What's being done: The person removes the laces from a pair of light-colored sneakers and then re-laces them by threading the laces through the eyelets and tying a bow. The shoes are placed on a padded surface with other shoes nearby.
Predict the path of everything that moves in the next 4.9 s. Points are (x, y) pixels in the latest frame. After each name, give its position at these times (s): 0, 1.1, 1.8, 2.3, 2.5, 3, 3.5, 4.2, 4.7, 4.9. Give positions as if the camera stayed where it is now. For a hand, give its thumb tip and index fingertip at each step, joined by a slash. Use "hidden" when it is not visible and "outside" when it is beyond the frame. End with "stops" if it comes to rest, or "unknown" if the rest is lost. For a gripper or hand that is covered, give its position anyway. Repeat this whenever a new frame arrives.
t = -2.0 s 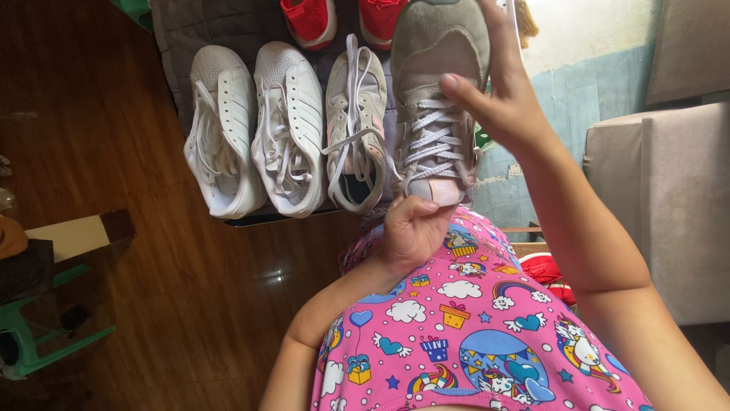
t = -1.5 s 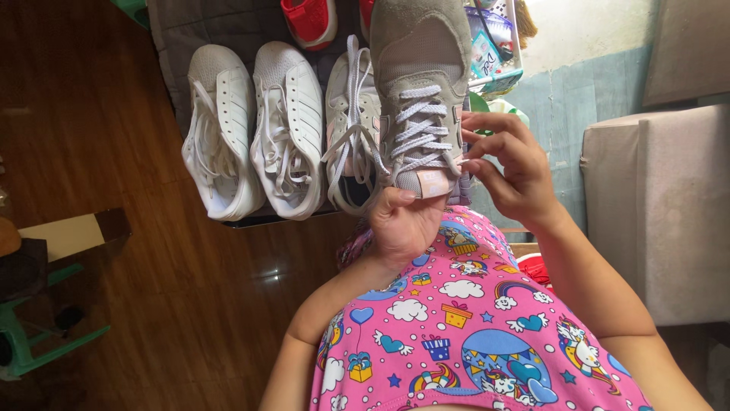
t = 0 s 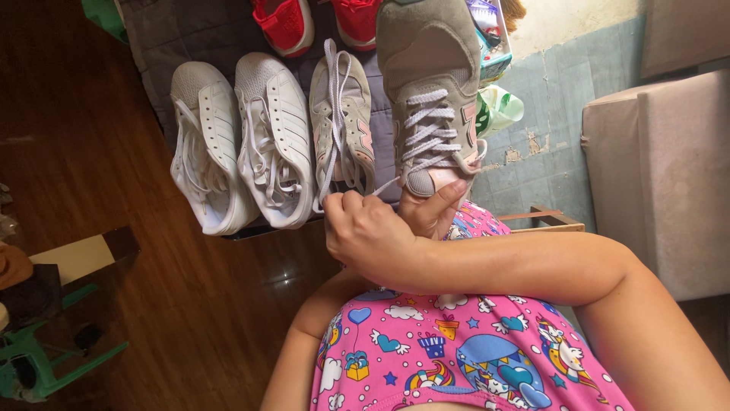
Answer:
grey and pink sneaker: (431, 100) (413, 122) (407, 96) stops
white shoelace: (427, 139) (413, 137) (412, 140) (406, 123) (402, 127) (407, 128) (422, 135) (425, 137) (428, 122) (433, 139)
left hand: (455, 188)/(443, 157) (442, 173)/(447, 157) (327, 165)/(329, 181) (360, 67)/(417, 64) (403, 49)/(429, 33) (419, 15)/outside (444, 26)/(426, 1) (443, 101)/(477, 81) (289, 89)/(306, 91) (274, 126)/(280, 131)
right hand: (347, 235)/(355, 220) (455, 143)/(450, 135) (536, 129)/(534, 126) (435, 142)/(424, 127) (453, 74)/(460, 62) unknown

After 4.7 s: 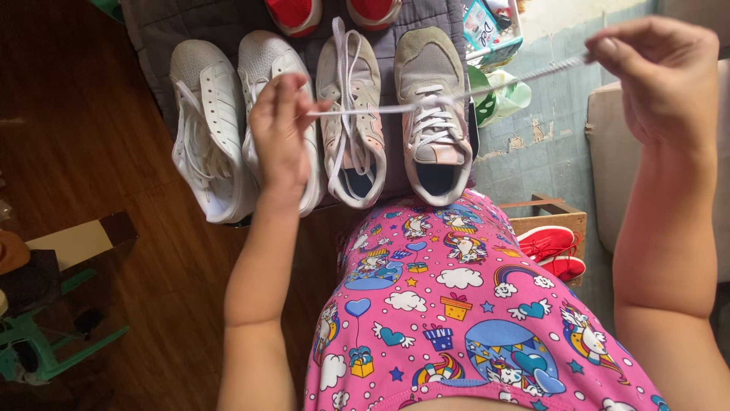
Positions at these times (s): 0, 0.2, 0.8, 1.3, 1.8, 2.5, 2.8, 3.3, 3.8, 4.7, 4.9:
white shoelace: (433, 111) (437, 128) (425, 116) (416, 96) (418, 96) (416, 94) (414, 93) (424, 82) (417, 84) stops
left hand: (287, 77)/(304, 79) (271, 115)/(277, 121) (410, 157)/(410, 115) (403, 143)/(397, 105) (402, 115)/(389, 114) (373, 113)/(362, 114) (385, 112)/(396, 120) (426, 100)/(419, 77) (414, 96)/(416, 38) (391, 99)/(390, 67) (378, 103)/(380, 87)
right hand: (605, 46)/(607, 36) (635, 77)/(634, 73) (450, 159)/(449, 109) (447, 133)/(443, 91) (451, 119)/(451, 98) (481, 95)/(485, 90) (478, 108)/(479, 106) (458, 74)/(446, 76) (427, 103)/(419, 88) (452, 94)/(460, 81) (467, 88)/(474, 79)

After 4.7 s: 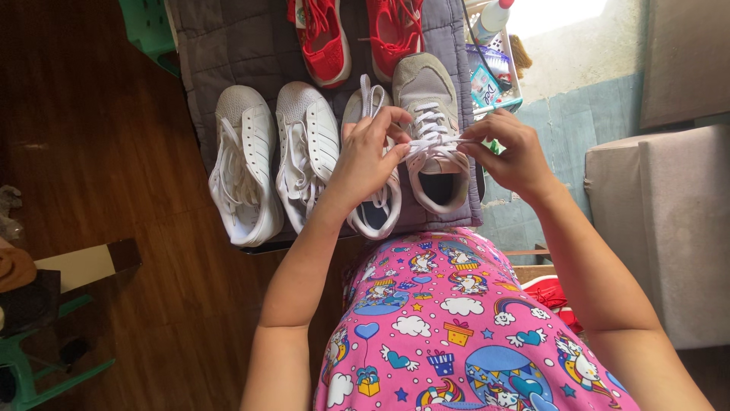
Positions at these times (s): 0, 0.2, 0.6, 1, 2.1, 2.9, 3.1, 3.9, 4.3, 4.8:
white shoelace: (432, 139) (432, 138) (437, 138) (440, 141) (428, 147) (429, 147) (430, 145) (429, 148) (429, 151) (451, 164)
left hand: (407, 150)/(408, 124) (396, 153)/(397, 139) (384, 164)/(387, 160) (427, 166)/(429, 136) (399, 143)/(404, 130) (412, 151)/(405, 135) (413, 154)/(403, 149) (400, 168)/(389, 165) (407, 167)/(388, 162) (411, 182)/(393, 163)
right hand: (461, 148)/(468, 138) (474, 144)/(480, 136) (486, 140)/(490, 135) (464, 156)/(477, 144) (492, 149)/(503, 153) (473, 134)/(474, 125) (458, 138)/(463, 133) (481, 133)/(490, 138) (471, 150)/(483, 131) (460, 177)/(474, 161)

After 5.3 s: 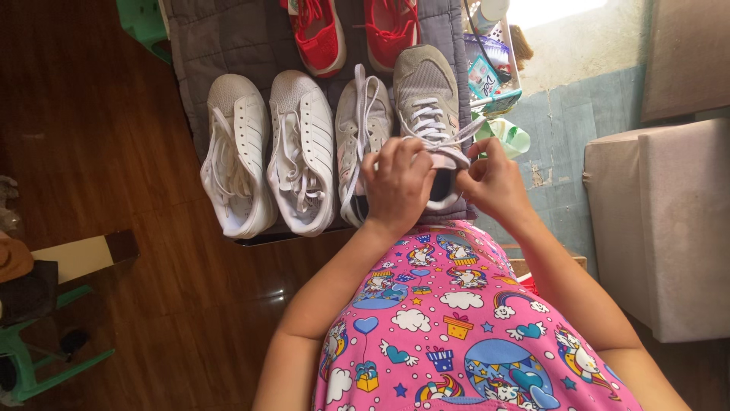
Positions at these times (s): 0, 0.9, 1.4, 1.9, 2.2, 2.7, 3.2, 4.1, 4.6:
grey and pink sneaker: (429, 123) (469, 100) (465, 107) (450, 109) (441, 117) (430, 123) (439, 116) (484, 91) (484, 91)
white shoelace: (363, 114) (363, 114) (363, 114) (363, 114) (363, 114) (363, 114) (363, 114) (417, 67) (466, 15)
left hand: (434, 168)/(430, 161) (436, 195)/(448, 185) (446, 183)/(440, 170) (437, 182)/(414, 148) (430, 189)/(411, 157) (422, 187)/(402, 156) (415, 185)/(405, 166) (410, 181)/(408, 167) (409, 156)/(385, 129)
right hand: (461, 174)/(472, 156) (454, 161)/(493, 113) (461, 160)/(489, 115) (469, 156)/(478, 120) (467, 173)/(473, 143) (454, 174)/(456, 147) (466, 164)/(471, 141) (418, 65)/(438, 66) outside

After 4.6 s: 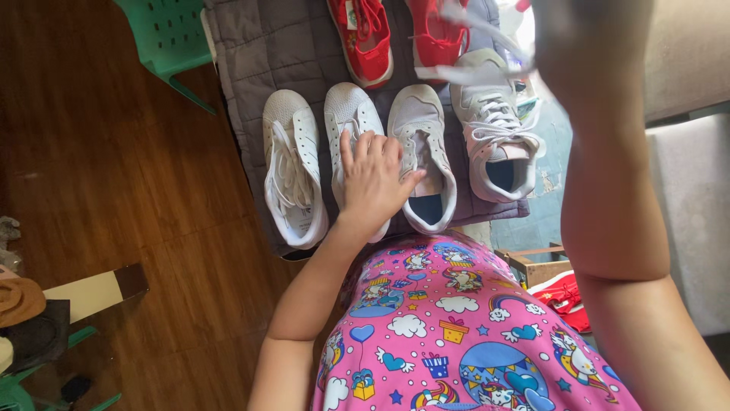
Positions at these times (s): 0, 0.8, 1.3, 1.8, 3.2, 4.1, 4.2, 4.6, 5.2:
grey and pink sneaker: (423, 158) (420, 130) (445, 105) (425, 122) (417, 144) stops
white shoelace: (485, 51) (472, 153) (519, 113) (501, 141) (393, 69) (376, 43) (374, 41) (388, 74) (387, 105)
left hand: (421, 175)/(398, 151) (427, 195)/(433, 185) (458, 207)/(472, 200) (438, 192)/(445, 178) (340, 51)/(344, 44) (329, 18)/(345, 36) (314, 15)/(330, 30) (360, 53)/(363, 41) (364, 75)/(374, 105)
right hand: (534, 1)/outside (452, 183)/(473, 182) (447, 182)/(465, 143) (458, 180)/(463, 178) (441, 69)/(439, 69) (422, 56)/(421, 73) (426, 60)/(423, 77) (425, 96)/(427, 108) (414, 114)/(417, 127)

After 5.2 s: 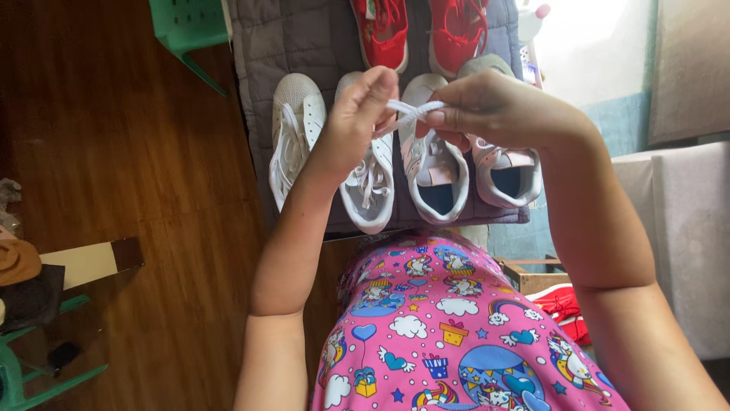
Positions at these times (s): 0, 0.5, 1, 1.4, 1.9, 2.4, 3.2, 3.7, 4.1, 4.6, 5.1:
white shoelace: (408, 112) (398, 137) (409, 146) (421, 145) (375, 127) (451, 102) (428, 79) (416, 76) (412, 80) stops
left hand: (384, 81)/(391, 110) (337, 89)/(355, 128) (398, 140)/(362, 108) (423, 146)/(415, 139) (295, 134)/(297, 136) (422, 145)/(433, 162) (423, 78)/(404, 70) (433, 117)/(432, 114) (416, 122)/(410, 119) (423, 126)/(416, 120) (421, 138)/(412, 129)
right hand: (429, 122)/(430, 135) (438, 141)/(427, 150) (429, 138)/(431, 159) (428, 151)/(432, 168) (462, 141)/(466, 164) (504, 71)/(497, 94) (445, 110)/(434, 122) (428, 120)/(433, 133) (429, 128)/(444, 134) (431, 144)/(444, 143) (436, 142)/(447, 127)

